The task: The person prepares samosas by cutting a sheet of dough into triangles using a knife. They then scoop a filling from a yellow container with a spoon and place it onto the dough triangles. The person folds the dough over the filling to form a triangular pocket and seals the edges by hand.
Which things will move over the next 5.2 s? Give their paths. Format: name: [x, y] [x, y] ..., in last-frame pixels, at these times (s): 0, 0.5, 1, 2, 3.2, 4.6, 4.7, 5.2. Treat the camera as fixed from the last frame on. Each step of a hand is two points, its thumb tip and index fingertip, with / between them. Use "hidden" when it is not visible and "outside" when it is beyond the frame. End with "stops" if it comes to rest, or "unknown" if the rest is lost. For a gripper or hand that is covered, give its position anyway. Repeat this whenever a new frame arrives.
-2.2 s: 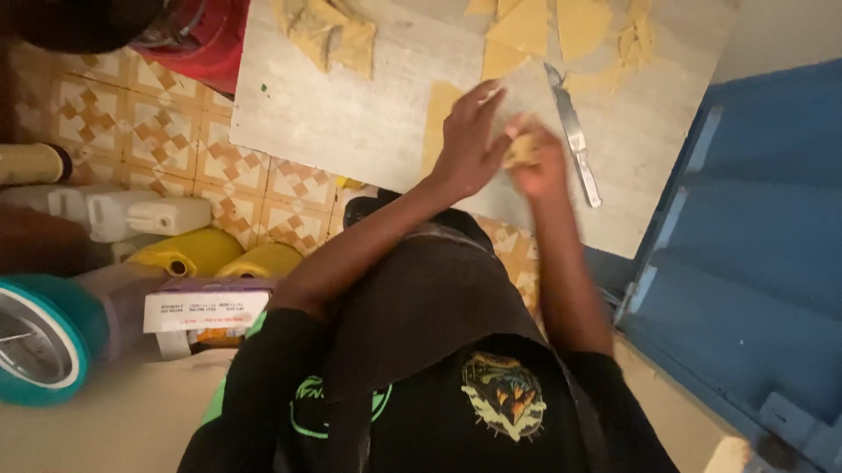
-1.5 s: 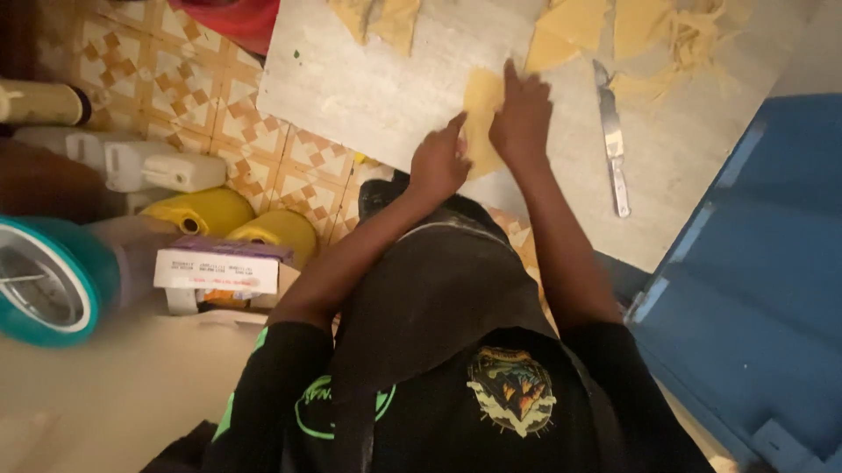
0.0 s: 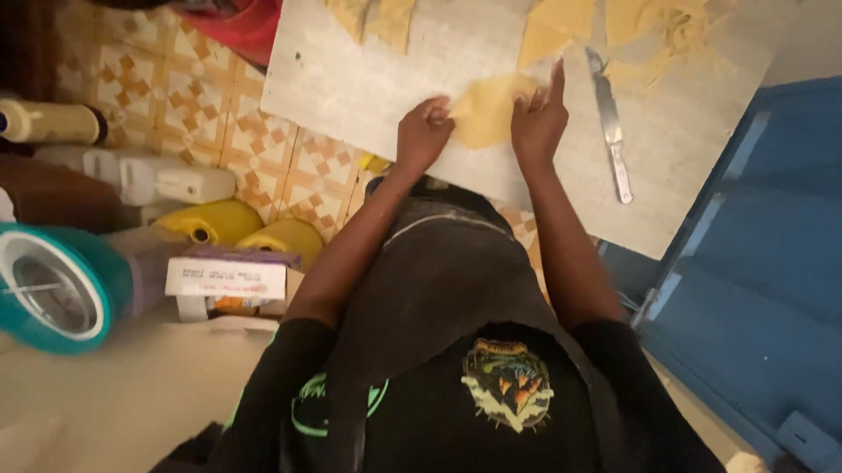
flat dough wrapper: [487, 112] [464, 107] [472, 108] [473, 106] [427, 84] [427, 95] stops
left hand: [447, 124]/[445, 104] [440, 97]/[438, 94] [435, 105]/[437, 101] [435, 121]/[436, 93] [446, 145]/[452, 125] [432, 153]/[442, 127] stops
right hand: [525, 106]/[565, 66] [485, 131]/[483, 110] [510, 118]/[541, 91] [514, 102]/[546, 71] [456, 118]/[457, 85] outside outside outside

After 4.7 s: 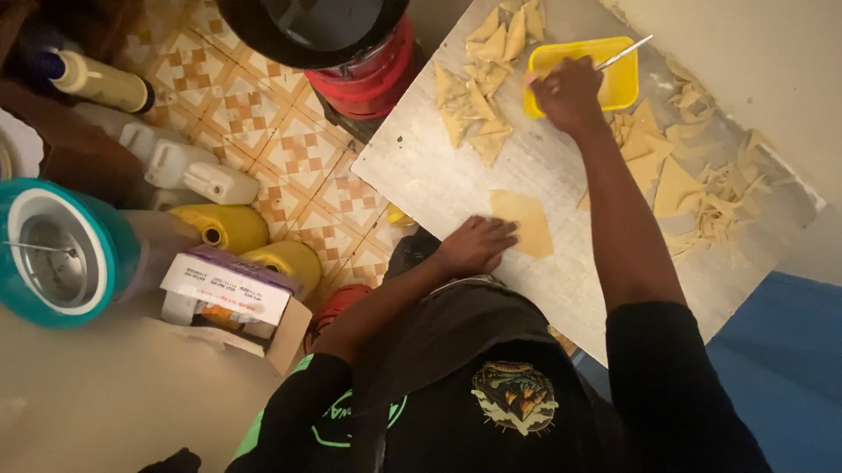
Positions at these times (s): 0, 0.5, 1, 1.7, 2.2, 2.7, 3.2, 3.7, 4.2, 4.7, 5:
left hand: [499, 258]/[517, 239] [501, 256]/[518, 238] [505, 253]/[522, 240] [508, 254]/[520, 245] [507, 253]/[520, 244] [509, 254]/[519, 246] [506, 254]/[520, 245] [506, 254]/[518, 246] [511, 250]/[514, 241] [512, 241]/[511, 235] [505, 213]/[492, 189]
right hand: [534, 77]/[549, 92] [607, 89]/[569, 93] [552, 221]/[548, 218] [529, 247]/[542, 222] [525, 228]/[542, 204] [522, 242]/[536, 216] [529, 255]/[540, 230] [532, 273]/[541, 248] [529, 267]/[540, 243] [534, 269]/[545, 253] [552, 262]/[588, 246]

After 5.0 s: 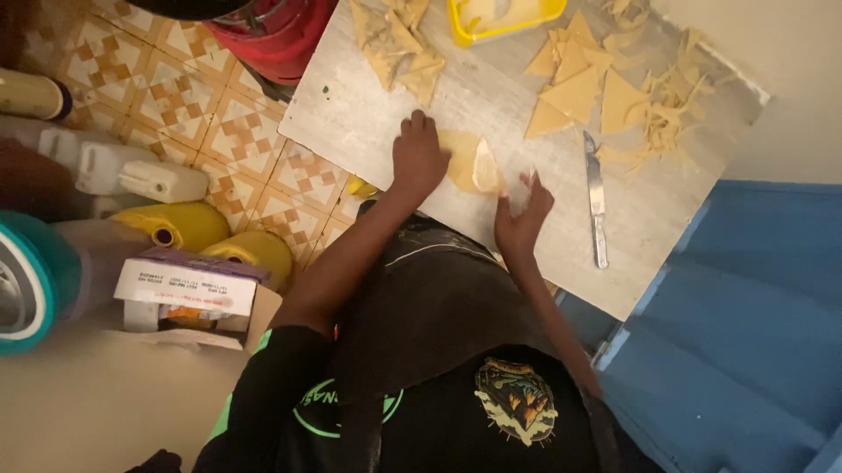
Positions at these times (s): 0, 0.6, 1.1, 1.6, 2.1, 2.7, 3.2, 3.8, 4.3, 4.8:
flat dough wrapper: [471, 162] [493, 156] [486, 174] [486, 178] [482, 177] [523, 169] [608, 101] [618, 90] stops
bunch of dough trimmings: [671, 112] [671, 112] [671, 112] [671, 112] [671, 112] [671, 112] [671, 112] [679, 102] [687, 92] [698, 91]
left hand: [449, 154]/[432, 130] [495, 179]/[493, 174] [475, 184]/[487, 163] [484, 186]/[495, 159] [479, 165]/[485, 151] [519, 157]/[523, 157] [605, 85]/[606, 89] [492, 154]/[514, 132] [402, 162]/[390, 136] [402, 167]/[390, 138]
right hand: [502, 196]/[534, 172] [504, 167]/[525, 153] [499, 180]/[520, 159] [484, 185]/[503, 155] [491, 181]/[528, 148] [530, 173]/[565, 141] [620, 107]/[677, 64] [657, 130]/[677, 121] [675, 118]/[699, 114] [671, 120]/[732, 114]

